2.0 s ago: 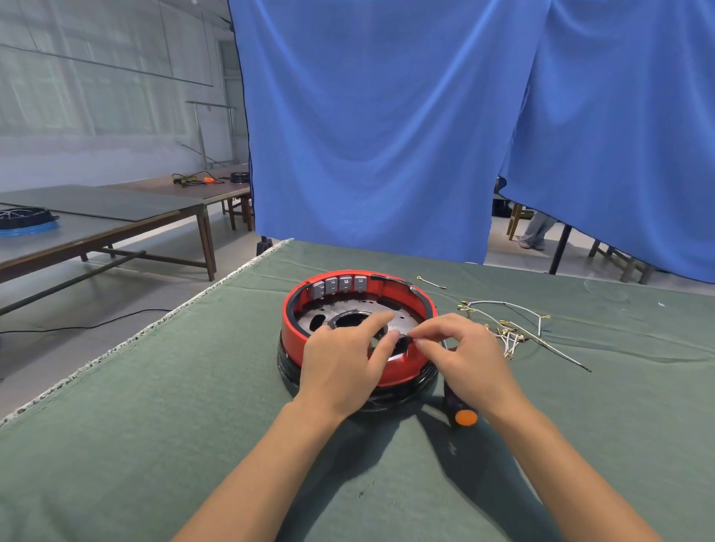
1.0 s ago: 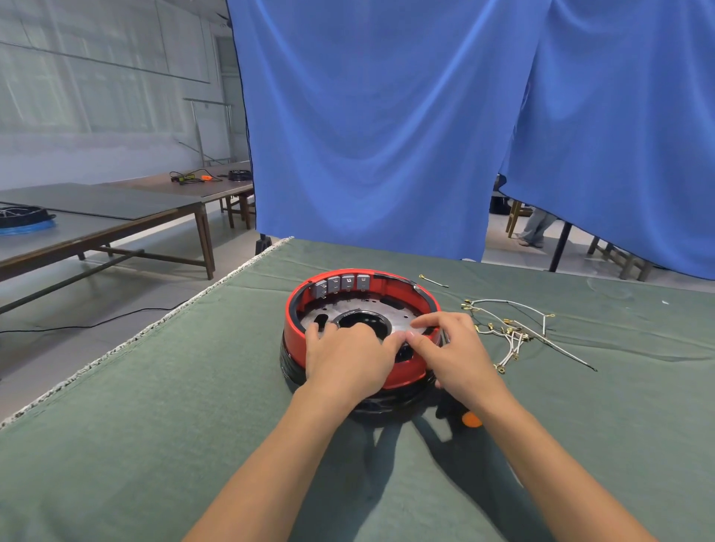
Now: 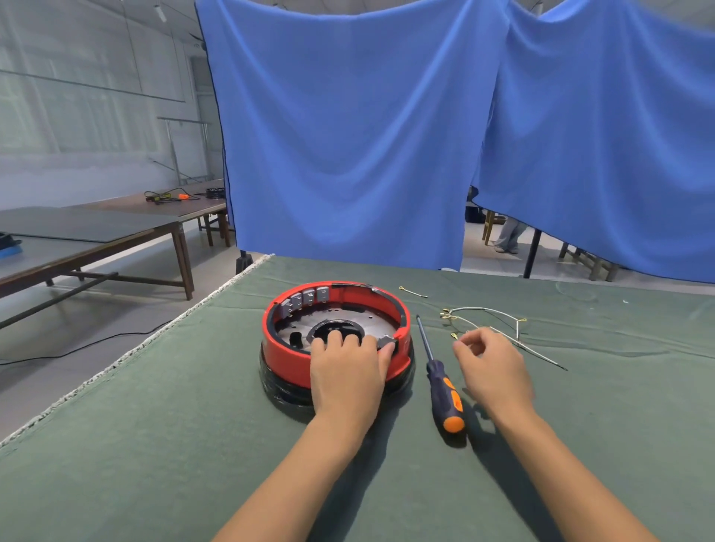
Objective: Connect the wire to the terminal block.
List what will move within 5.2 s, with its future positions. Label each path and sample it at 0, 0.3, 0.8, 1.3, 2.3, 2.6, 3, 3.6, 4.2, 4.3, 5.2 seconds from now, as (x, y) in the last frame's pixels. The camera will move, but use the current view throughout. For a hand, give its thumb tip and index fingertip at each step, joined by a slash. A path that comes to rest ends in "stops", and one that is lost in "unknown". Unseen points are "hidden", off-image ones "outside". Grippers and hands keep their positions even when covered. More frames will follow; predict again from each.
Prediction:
red and black round housing: (336, 344) (338, 339) (339, 343) (337, 344) (342, 352) (342, 352) (342, 352) (347, 352) (383, 373) (383, 373) (391, 380)
small black terminal block: (385, 345) (387, 339) (387, 342) (388, 355) (388, 355) (388, 355) (388, 355) (392, 359) hidden hidden hidden
white wire with ring terminal: (487, 354) (487, 354) (442, 330) (398, 305) (390, 330) (387, 332) (381, 340) (387, 319) (415, 305) (412, 308) (409, 307)
left hand: (381, 350)/(360, 370) (382, 343)/(365, 361) (385, 344)/(370, 363) (365, 333)/(367, 353) (359, 324)/(367, 319) (368, 321)/(375, 324) (377, 322)/(386, 330) (298, 340)/(288, 304) (326, 331)/(319, 313) (315, 325)/(304, 312) (363, 334)/(365, 338)
right hand: (459, 341)/(458, 347) (473, 346)/(500, 354) (469, 348)/(465, 361) (408, 329)/(400, 333) (414, 336)/(403, 352) (404, 327)/(398, 318) (383, 334)/(386, 334) (392, 320)/(386, 327) (383, 335)/(379, 333) stops

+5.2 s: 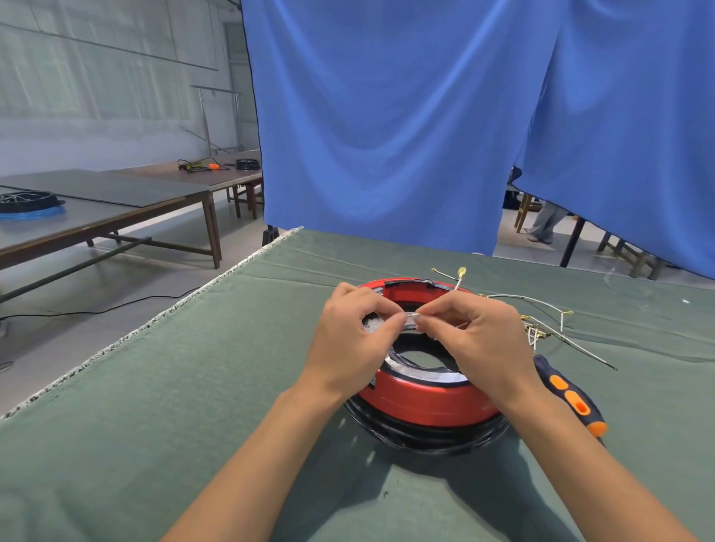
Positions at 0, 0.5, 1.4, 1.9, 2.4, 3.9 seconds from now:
white wire with ring terminal: (456, 288) (406, 315) (439, 332) (424, 323) (409, 315) (365, 333)
left hand: (400, 314)/(401, 319) (385, 305)/(405, 317) (393, 304)/(396, 318) (408, 314)/(414, 319) (343, 295)/(350, 289) (348, 310)/(358, 298)
right hand: (416, 318)/(413, 317) (415, 314)/(410, 321) (428, 295)/(416, 292) (406, 319)/(404, 322) (411, 314)/(412, 321) (365, 335)/(368, 339)

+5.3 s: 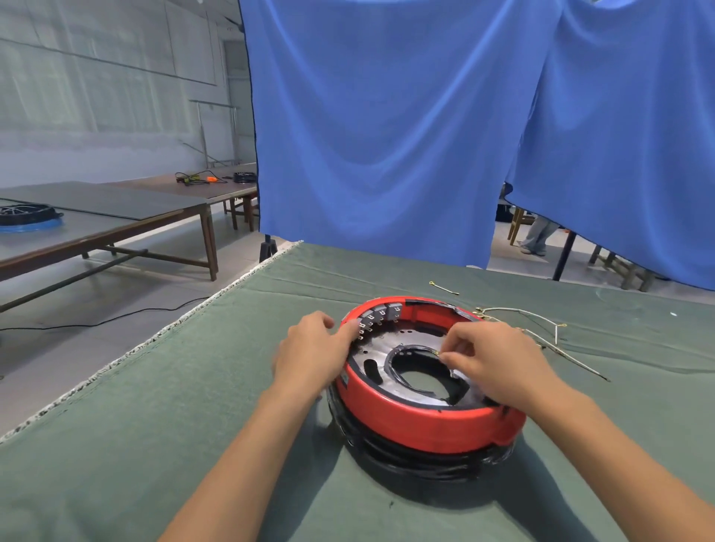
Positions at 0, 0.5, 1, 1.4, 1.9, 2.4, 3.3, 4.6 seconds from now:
red and black round housing: (426, 384) (426, 385) (414, 370) (418, 346) (416, 323) (426, 327) (437, 330) (426, 326)
small black terminal block: hidden hidden (424, 398) (386, 378) (352, 377) (336, 381) (350, 381) (346, 374)
white wire with ring terminal: (439, 354) hidden hidden hidden (396, 360) (364, 362) (372, 362) (371, 361)
left hand: (361, 318)/(335, 326) (383, 330)/(352, 358) (370, 354)/(332, 360) (353, 315)/(356, 320) (342, 317)/(325, 287) (340, 308)/(326, 263) (367, 301)/(344, 253) (359, 300)/(335, 257)
right hand: (439, 352)/(442, 356) (437, 349)/(441, 363) (407, 341)/(399, 360) (388, 314)/(380, 327) (364, 338)/(365, 344) (369, 360)/(364, 367) (376, 363)/(374, 372) (370, 360)/(364, 368)

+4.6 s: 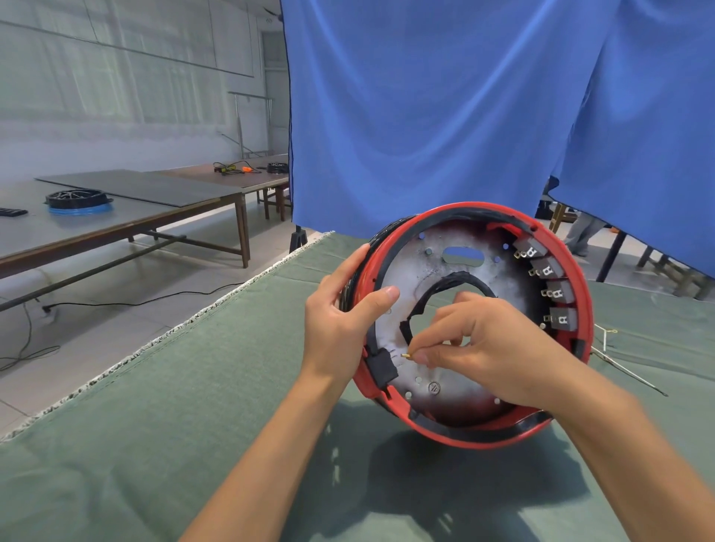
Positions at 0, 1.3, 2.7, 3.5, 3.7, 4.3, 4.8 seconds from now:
red and black round housing: (468, 324) (475, 328) (411, 346) (404, 310) (403, 302) (381, 275) (380, 278)
small black terminal block: (381, 368) (385, 372) (361, 349) (368, 287) (361, 280) (353, 264) (353, 266)
white wire with ring terminal: (408, 356) (403, 353) (382, 317) (385, 279) (379, 272) (366, 256) (364, 258)
short white wire: (486, 284) (486, 284) (486, 284) (486, 284) (486, 284) (474, 279) (465, 288)
left hand: (398, 293)/(373, 248) (405, 294)/(379, 247) (355, 292)/(348, 298) (383, 302)/(400, 301) (381, 296)/(385, 288) (366, 272)/(379, 270) (366, 273)/(379, 271)
right hand: (407, 356)/(401, 363) (405, 350)/(398, 357) (430, 323)/(420, 322) (421, 338)/(443, 320) (450, 314)/(463, 296) (479, 294)/(482, 287) (480, 296)/(484, 289)

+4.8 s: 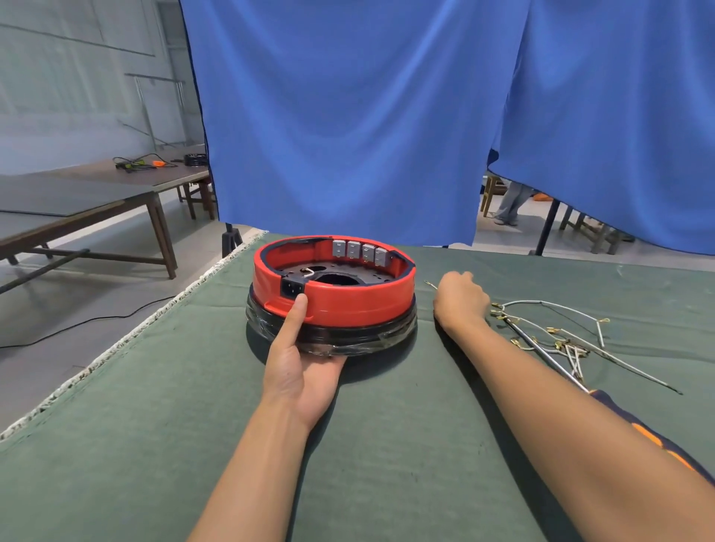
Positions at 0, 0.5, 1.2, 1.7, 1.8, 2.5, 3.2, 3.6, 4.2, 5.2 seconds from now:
red and black round housing: (333, 296) (341, 307) (415, 433) (415, 443) (417, 446) (425, 470) (438, 506) (438, 506) (438, 506) (434, 481)
small black terminal block: (293, 286) (285, 300) (295, 371) (300, 361) (297, 367) (298, 385) hidden hidden hidden (299, 400)
white wire with ring terminal: (307, 273) (310, 280) (336, 370) (354, 371) (349, 375) (340, 392) hidden hidden hidden hidden
short white wire: (433, 286) (466, 302) (375, 417) (377, 426) (377, 428) (380, 439) (378, 453) (372, 457) (351, 445) (313, 411)
left hand: (313, 295)/(330, 286) (314, 330)/(318, 304) (283, 439)/(336, 398) (290, 376)/(317, 386) (282, 367)/(310, 388) (301, 372)/(316, 381) (360, 430)/(388, 410) (359, 439)/(367, 436) (332, 420)/(347, 421) (286, 388)/(314, 373)
right hand: (452, 295)/(454, 285) (471, 302)/(470, 306) (393, 394)/(370, 403) (364, 439)/(380, 454) (366, 439)/(374, 459) (380, 412)/(362, 452) (379, 417)/(382, 467) (369, 428)/(357, 462) (349, 422)/(353, 427) (325, 399)/(319, 406)

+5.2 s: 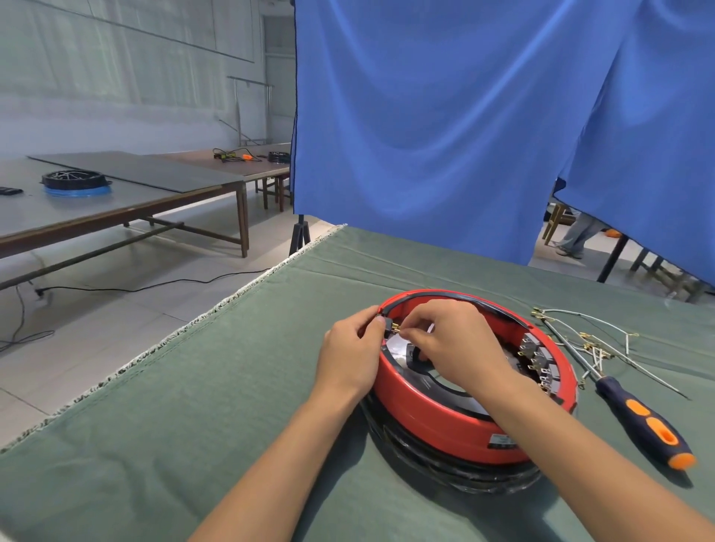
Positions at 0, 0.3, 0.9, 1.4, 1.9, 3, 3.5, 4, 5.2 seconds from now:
red and black round housing: (469, 388) (468, 388) (470, 388) (470, 389) (466, 388) (466, 342) (462, 343) (427, 332) (429, 337)
small black terminal block: (387, 325) (386, 325) (387, 325) (385, 325) (381, 321) (403, 298) (401, 298) (366, 296) (369, 300)
white wire with ring terminal: hidden hidden hidden hidden (418, 346) (435, 315) (433, 316) (399, 311) (402, 313)
short white wire: (398, 329) (397, 329) (398, 328) (409, 330) (421, 333) (445, 304) (443, 305) (406, 299) (408, 302)
navy and orange screwdriver: (628, 406) (628, 406) (628, 406) (628, 406) (628, 406) (628, 406) (575, 414) (541, 408) (541, 408)
branched white wire with brass terminals: (594, 354) (594, 354) (594, 354) (594, 354) (594, 354) (594, 354) (594, 354) (594, 354) (561, 371)
left hand: (382, 313)/(396, 312) (380, 314)/(393, 317) (383, 314)/(393, 305) (377, 315)/(391, 314) (389, 321)/(385, 309) (494, 332)/(484, 344) (494, 333)/(481, 351) (463, 330)/(456, 340) (481, 339)/(470, 350)
right hand: (402, 329)/(397, 333) (403, 332)/(399, 337) (402, 329)/(398, 336) (395, 324)/(395, 330) (438, 322)/(440, 337) (574, 357)/(572, 338) (562, 382)/(563, 375) (572, 361)/(564, 353) (576, 369)/(579, 380)

